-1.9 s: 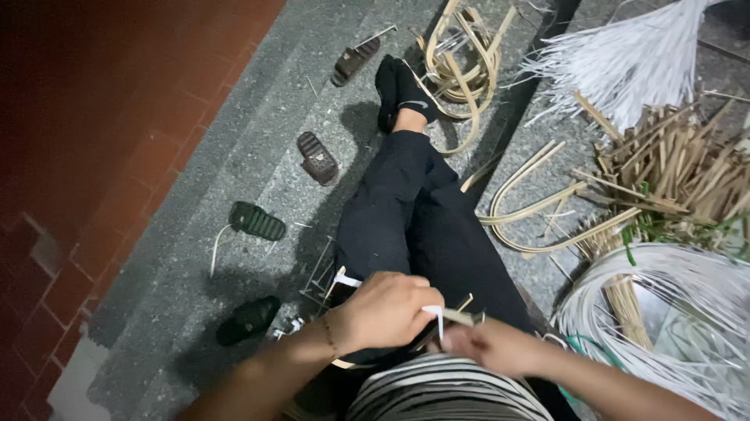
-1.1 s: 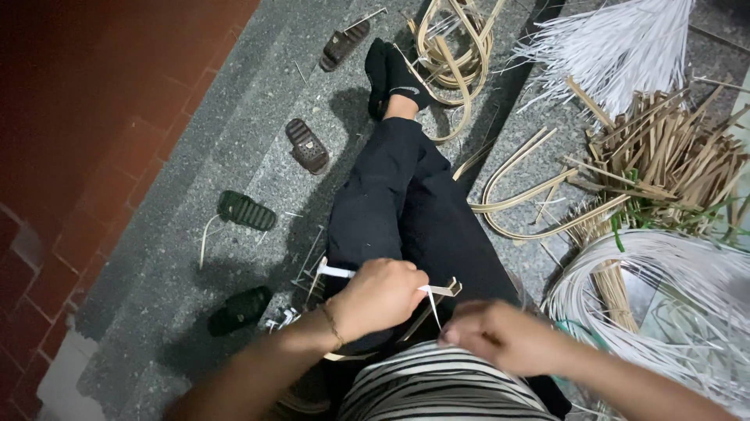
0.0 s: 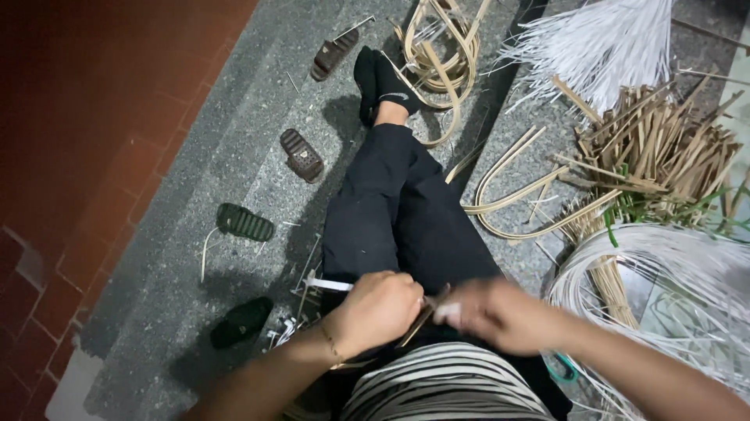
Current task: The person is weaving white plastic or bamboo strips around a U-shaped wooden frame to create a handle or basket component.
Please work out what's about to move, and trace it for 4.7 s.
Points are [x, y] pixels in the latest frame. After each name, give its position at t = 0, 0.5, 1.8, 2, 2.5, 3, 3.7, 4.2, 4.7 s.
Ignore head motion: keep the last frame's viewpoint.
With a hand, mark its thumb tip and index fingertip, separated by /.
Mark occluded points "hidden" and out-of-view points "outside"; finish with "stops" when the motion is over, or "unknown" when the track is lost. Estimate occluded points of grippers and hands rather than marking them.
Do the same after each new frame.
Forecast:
U-shaped bamboo frame with wrapped crossbar: [363, 324] [367, 323] [363, 318] [361, 305] [354, 295] [354, 297] [349, 333] [368, 334] [359, 336]
white plastic strip: [439, 309] [432, 316] [428, 301] [405, 262] [405, 196] [394, 206] [364, 234] [431, 236] [416, 334]
left hand: [422, 303]/[412, 305] [427, 301]/[420, 299] [431, 310]/[427, 305] [421, 270]/[420, 264] [397, 255]/[400, 256] [402, 258]/[404, 256] [387, 277]/[393, 290] [440, 288]/[425, 286] [414, 290]/[412, 283]
right hand: [452, 319]/[441, 319] [449, 349]/[437, 352] [452, 287]/[453, 279] [438, 260]/[423, 239] [410, 286]/[403, 257] [408, 285]/[401, 266] [406, 308]/[403, 325] [423, 241]/[438, 255] [427, 345]/[415, 326]

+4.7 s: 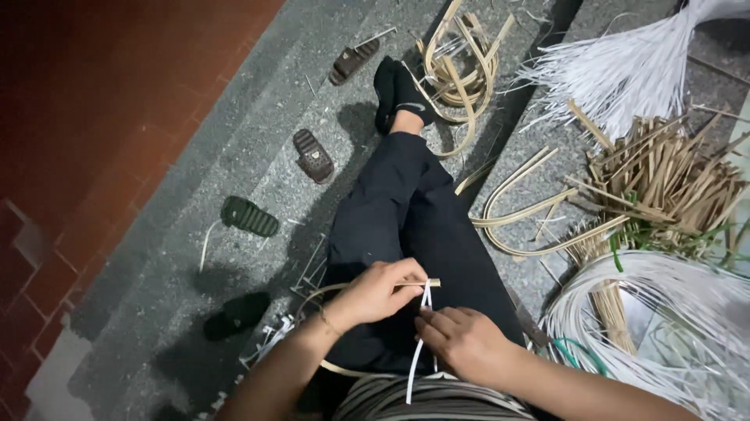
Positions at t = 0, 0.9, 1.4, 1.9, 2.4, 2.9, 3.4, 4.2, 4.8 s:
white plastic strip: [421, 333] [465, 244] [446, 290] [452, 256] [449, 304] [438, 254] [440, 260] [431, 275] [433, 274]
left hand: [421, 288]/[420, 282] [435, 296]/[448, 289] [449, 288]/[439, 282] [447, 298]/[444, 296] [440, 282]/[430, 280] [425, 275]/[419, 273] [427, 280]/[422, 278] [416, 276]/[420, 274] [426, 281]/[419, 276]
right hand: [431, 345]/[421, 325] [463, 261]/[454, 274] [460, 320]/[458, 311] [448, 249]/[451, 266] [456, 321]/[446, 305] [467, 281]/[453, 269] [456, 278]/[441, 287] [437, 296]/[432, 278] [434, 287]/[437, 261]

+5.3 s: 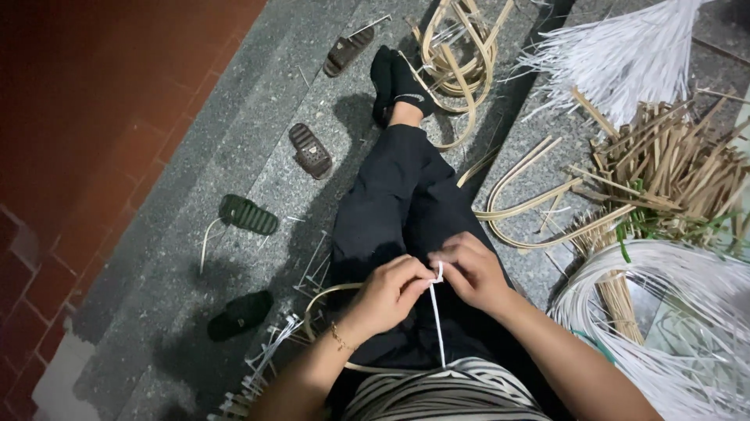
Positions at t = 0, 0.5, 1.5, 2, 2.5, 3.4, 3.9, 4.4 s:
U-shaped bamboo frame with wrapped crossbar: [373, 325] [374, 327] [370, 329] [401, 289] [372, 219] [452, 258] [437, 256] [309, 251]
white plastic strip: [438, 275] [433, 288] [406, 300] [410, 234] [455, 262] [365, 159] [373, 203] [240, 233]
green-handled scissors: [582, 343] [582, 343] [582, 343] [591, 339] [622, 325] [554, 334] [576, 341] [576, 341]
left hand: [428, 282]/[429, 276] [424, 287]/[434, 279] [409, 302]/[407, 293] [402, 258]/[404, 238] [443, 276]/[434, 265] [370, 178]/[381, 156] [379, 219]/[366, 190] [269, 257]/[235, 233]
right hand: [439, 262]/[438, 256] [436, 287]/[430, 277] [406, 277]/[414, 287] [573, 346]/[561, 315] [595, 354]/[624, 315] [554, 339]/[560, 320] [504, 250]/[493, 273] [505, 236]/[508, 220]

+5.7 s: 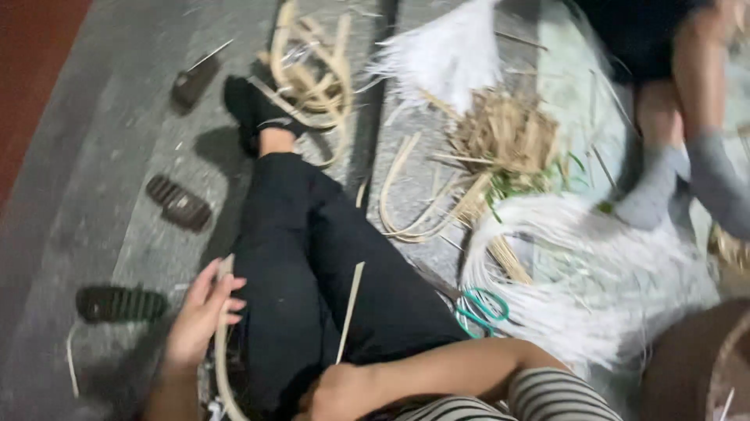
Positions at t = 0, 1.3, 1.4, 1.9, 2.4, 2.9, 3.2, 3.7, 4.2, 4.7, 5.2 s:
U-shaped bamboo strip: [234, 403] hidden hidden hidden [388, 328] [212, 358] [209, 368] [214, 359] [217, 356] [217, 357] [237, 321]
short bamboo stick with bent ends: hidden hidden hidden [513, 121] [565, 102] [396, 260] [396, 269] [373, 285] [365, 291] [361, 297] [372, 290]
left hand: [225, 271]/[220, 261] [276, 274]/[276, 265] [273, 275]/[273, 267] [275, 273]/[276, 264] [292, 239]/[293, 227] [326, 262]/[332, 247] [330, 268]/[334, 256] [343, 261]/[347, 246] [353, 258]/[356, 254] [357, 262]/[355, 260] [354, 257]/[353, 250]
right hand: outside/[305, 419] [526, 122]/[526, 124] [516, 121]/[518, 122] [505, 121]/[506, 121] [562, 97]/[552, 101] [403, 245]/[395, 256] [395, 265]/[391, 274] [369, 290]/[371, 294] [360, 294]/[365, 302] [351, 296]/[356, 305] [429, 267]/[424, 264]

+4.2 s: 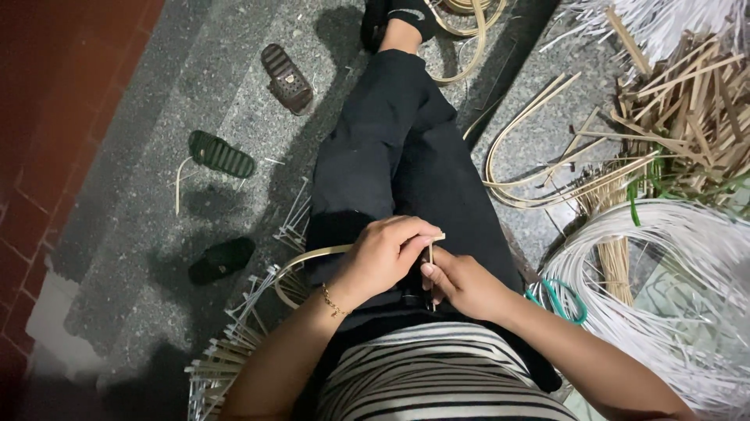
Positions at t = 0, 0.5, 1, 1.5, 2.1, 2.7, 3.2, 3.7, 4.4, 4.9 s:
U-shaped bamboo strip: [280, 275] [280, 274] [303, 252] [305, 250] [300, 251] [301, 247] [300, 249] [295, 251] [282, 263] [285, 258]
long white plastic strip: hidden hidden hidden hidden hidden hidden [598, 262] [619, 239] [428, 207] [474, 193]
left hand: [429, 236]/[435, 232] [432, 240]/[432, 236] [432, 231]/[434, 224] [428, 232]/[431, 224] [429, 228]/[430, 221] [428, 225]/[428, 217] [425, 226]/[424, 217] [426, 223]/[425, 216] [422, 230]/[421, 225] [426, 225]/[427, 220]
right hand: [425, 267]/[427, 274] [414, 265]/[417, 274] [511, 261]/[507, 254] [579, 277]/[590, 273] [582, 271]/[581, 273] [575, 270]/[580, 272] [595, 267]/[601, 257] [631, 236]/[632, 235] [457, 208]/[451, 207] [734, 116]/[723, 108]

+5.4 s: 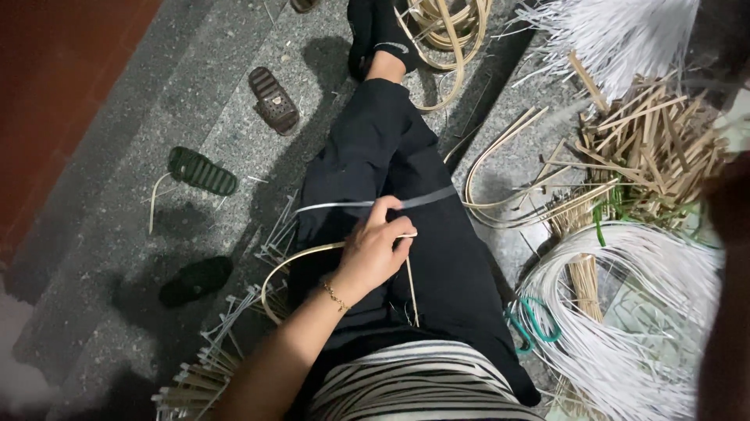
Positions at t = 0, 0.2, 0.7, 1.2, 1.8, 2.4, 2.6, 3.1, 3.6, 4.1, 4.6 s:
short bamboo stick with bent ends: [411, 287] [413, 283] [411, 288] [412, 289] [410, 293] [413, 293] [415, 296] [418, 302] [409, 296] [412, 292] [409, 290]
long white plastic strip: [428, 198] [426, 119] [427, 145] [422, 141] [407, 127] [374, 74] [382, 101] [405, 136] [368, 153] [362, 170] [393, 177]
left hand: [408, 241]/[409, 231] [408, 243]/[411, 232] [407, 244]/[411, 239] [406, 242]/[412, 238] [411, 252]/[412, 249] [418, 253]/[411, 251] [424, 255]/[415, 252] [428, 267]/[419, 265] [404, 252]/[411, 248] [410, 256]/[416, 251] [404, 253]/[409, 246]
right hand: [676, 184]/[670, 187] [516, 220]/[512, 218] [433, 255]/[426, 242] [439, 266]/[425, 254] [420, 240]/[417, 236] [444, 256]/[456, 251] [432, 248]/[437, 240] [408, 237]/[418, 242] [420, 248]/[422, 243] [417, 255]/[433, 259] [415, 280]/[416, 280]

